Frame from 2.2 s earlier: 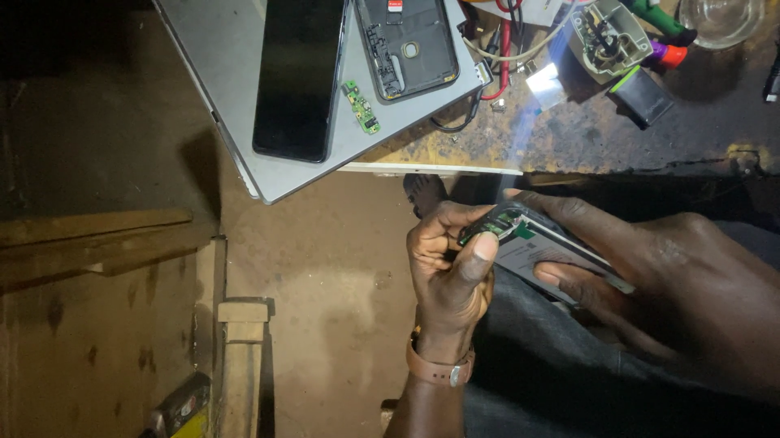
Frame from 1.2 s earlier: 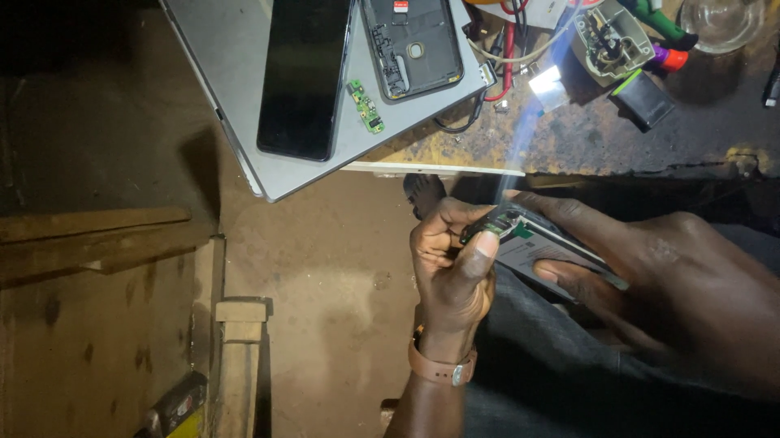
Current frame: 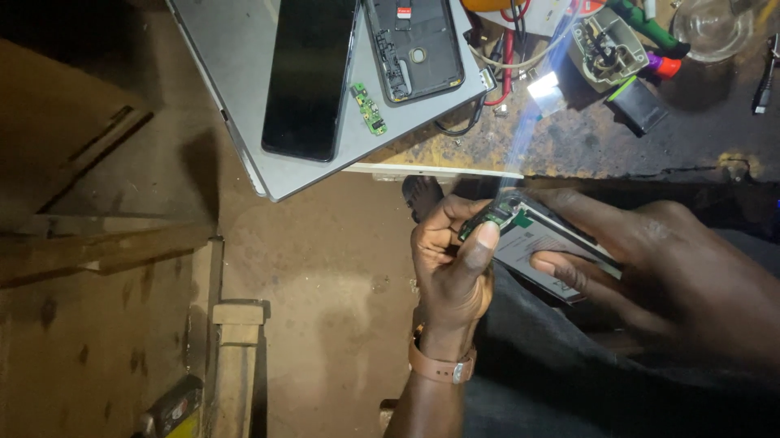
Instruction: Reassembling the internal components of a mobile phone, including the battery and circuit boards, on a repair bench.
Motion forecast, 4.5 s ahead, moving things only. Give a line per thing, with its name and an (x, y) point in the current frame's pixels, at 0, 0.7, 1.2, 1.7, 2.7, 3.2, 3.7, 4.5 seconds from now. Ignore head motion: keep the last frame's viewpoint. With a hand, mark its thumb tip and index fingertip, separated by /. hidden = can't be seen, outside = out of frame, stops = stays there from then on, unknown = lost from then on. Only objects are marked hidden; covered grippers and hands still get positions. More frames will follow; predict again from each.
opened phone with exposed battery: (548, 251) (549, 240) (550, 234) (549, 235) (510, 249) (529, 262) (522, 262) (509, 261)
left hand: (490, 228)/(490, 211) (462, 228)/(493, 198) (476, 214)/(495, 191) (473, 212)/(498, 199) (469, 206)/(502, 152) (495, 210)/(533, 164) (486, 209)/(526, 161) (480, 209)/(521, 165)
right hand: (542, 267)/(511, 194) (539, 238)/(496, 195) (535, 229)/(499, 192) (536, 233)/(506, 205) (588, 160)/(578, 95) unknown

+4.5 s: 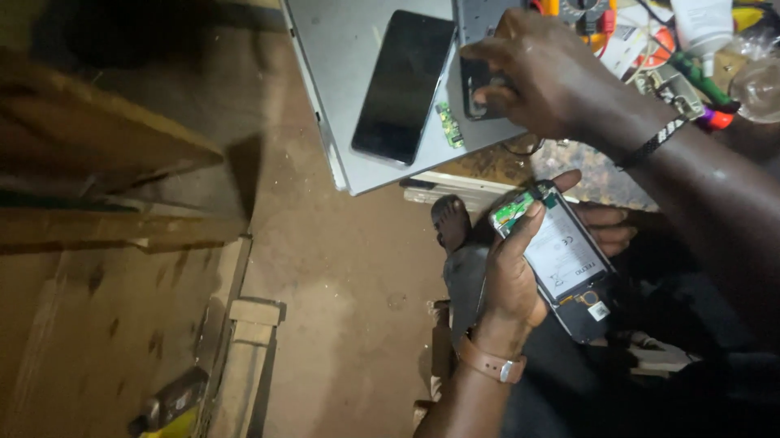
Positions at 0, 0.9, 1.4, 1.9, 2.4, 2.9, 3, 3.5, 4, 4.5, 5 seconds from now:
opened phone with exposed battery: (562, 260) (560, 259) (569, 259) (632, 287) (727, 375) outside outside outside outside outside outside
small black plastic board cover: (475, 85) (491, 84) (504, 52) (742, 204) outside outside outside outside outside outside outside
left hand: (540, 209)/(579, 176) (537, 208)/(576, 175) (547, 206)/(587, 175) (628, 237)/(674, 218) (732, 320)/outside outside outside outside outside outside outside
right hand: (475, 97)/(466, 46) (493, 89)/(481, 72) (528, 44)/(526, 56) (770, 363)/(754, 238) outside outside outside outside outside outside outside

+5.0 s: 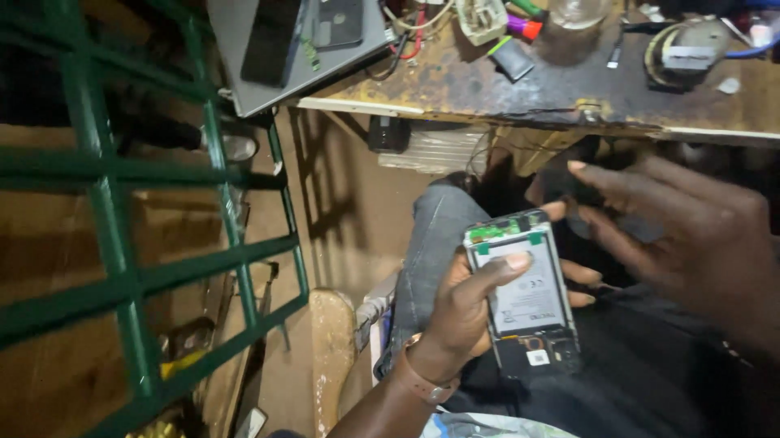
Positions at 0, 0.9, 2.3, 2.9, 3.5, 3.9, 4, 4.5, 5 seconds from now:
opened phone with exposed battery: (524, 294) (535, 310) (529, 315) (530, 327) (503, 317) (490, 308) (491, 308) (505, 316) (512, 326)
small black plastic board cover: (558, 185) (556, 221) (569, 198) (591, 194) (614, 191) (556, 254) (558, 258) (565, 247) (573, 284)
left hand: (526, 259)/(562, 216) (548, 271)/(561, 222) (541, 264)/(530, 274) (552, 259)/(537, 272) (515, 263)/(504, 275) (495, 246)/(494, 262) (497, 248)/(491, 265) (500, 241)/(507, 252) (463, 237)/(519, 252)
right hand: (584, 215)/(571, 167) (600, 252)/(592, 204) (566, 265)/(557, 241) (572, 271)/(577, 246) (645, 248)/(604, 201) (595, 277)/(548, 254) (588, 283)/(548, 253) (590, 272)/(583, 243) (630, 286)/(628, 289)

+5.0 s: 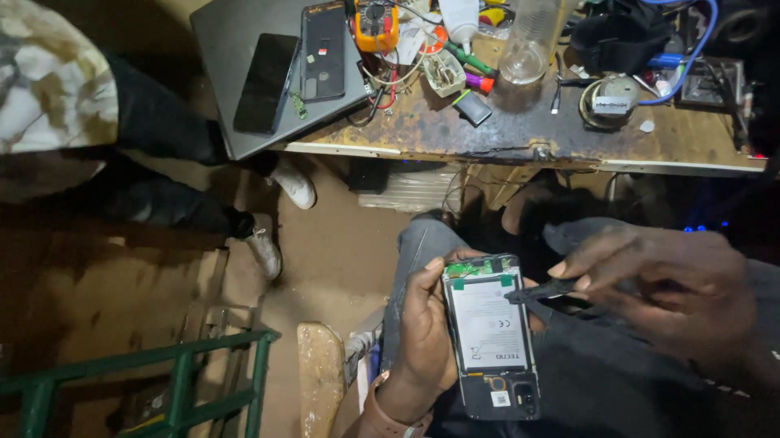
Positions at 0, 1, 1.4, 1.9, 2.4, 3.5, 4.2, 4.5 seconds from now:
opened phone with exposed battery: (491, 338) (499, 332) (500, 333) (504, 330) (514, 339) (505, 328) (378, 175) (368, 165)
small black plastic board cover: (539, 292) (499, 273) (501, 275) (504, 275) (518, 285) (511, 283) (355, 129) (353, 126)
green screwdriver: (467, 58) (467, 58) (467, 58) (467, 58) (467, 58) (467, 58) (434, 40) (414, 49)
left hand: (441, 259)/(492, 270) (452, 258)/(519, 262) (471, 262)/(521, 266) (477, 265)/(509, 258) (485, 274)/(518, 250) (509, 282)/(524, 232) (362, 126)/(386, 109) (355, 123)/(381, 113)
right hand: (585, 290)/(584, 293) (524, 301)/(535, 274) (520, 298)/(535, 273) (539, 302)/(534, 252) (541, 292)/(545, 295) (533, 289)/(553, 304) (445, 87)/(455, 69) (468, 59)/(463, 44)

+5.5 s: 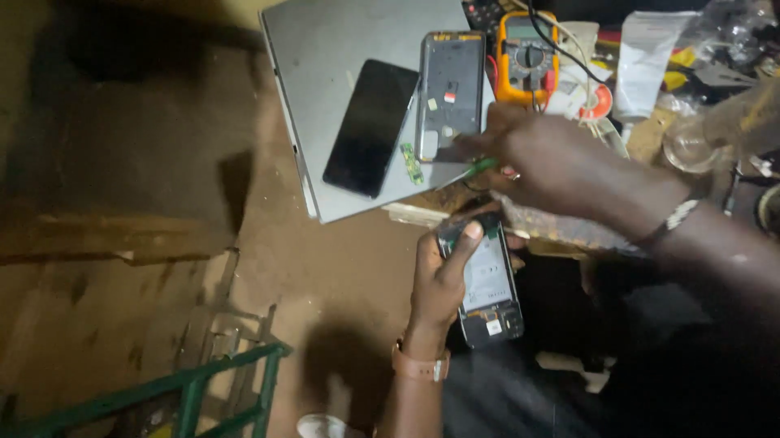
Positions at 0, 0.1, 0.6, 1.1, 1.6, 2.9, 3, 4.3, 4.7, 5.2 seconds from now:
opened phone with exposed battery: (484, 280) (486, 280) (485, 286) (490, 289) (484, 289) (509, 296) (508, 294) (513, 303) stops
small black plastic board cover: (469, 226) (470, 228) (469, 234) (474, 237) (473, 238) (506, 242) (505, 241) (513, 248) stops
green screwdriver: (485, 164) (468, 174) (487, 124) (493, 59) (472, 74) (594, 218) (582, 221) (553, 228) (549, 232) (549, 235)
dark phone back cover: (451, 97) (451, 100) (448, 129) stops
left hand: (479, 226)/(499, 210) (479, 227)/(499, 216) (482, 236)/(499, 214) (485, 235)/(501, 226) (483, 239)/(504, 219) (498, 238)/(519, 205) (499, 240)/(520, 204) (499, 246)/(518, 199) stops
right hand: (487, 180)/(455, 143) (476, 183)/(444, 151) (515, 151)/(465, 120) (498, 63)/(504, 46) (490, 61)/(492, 67) (626, 215)/(624, 200) (613, 222)/(613, 208) (584, 226)/(579, 217) (578, 240)/(577, 226) (579, 237)/(576, 225)

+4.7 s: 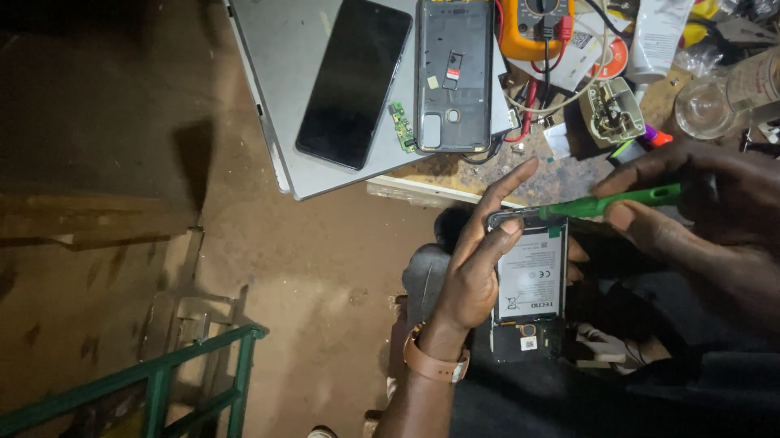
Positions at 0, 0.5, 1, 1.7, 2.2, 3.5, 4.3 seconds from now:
opened phone with exposed battery: (528, 286) (528, 287) (529, 283) (521, 276) (512, 268) stops
small black plastic board cover: (529, 220) (529, 221) (529, 220) (523, 215) (516, 211) (508, 205) (506, 204)
green screwdriver: (597, 204) (595, 208) (596, 206) (584, 232) (567, 254) (564, 231) (556, 235)
left hand: (517, 221)/(533, 164) (515, 220)/(532, 164) (516, 220)/(536, 163) (516, 226)/(547, 176) (513, 214)/(542, 175) (507, 211)/(526, 171) (499, 207)/(526, 168)
right hand: (610, 213)/(606, 198) (611, 211)/(604, 196) (608, 207)/(610, 198) (597, 246)/(584, 226) (598, 285)/(586, 244) (568, 246)/(559, 203) (556, 248)/(550, 192)

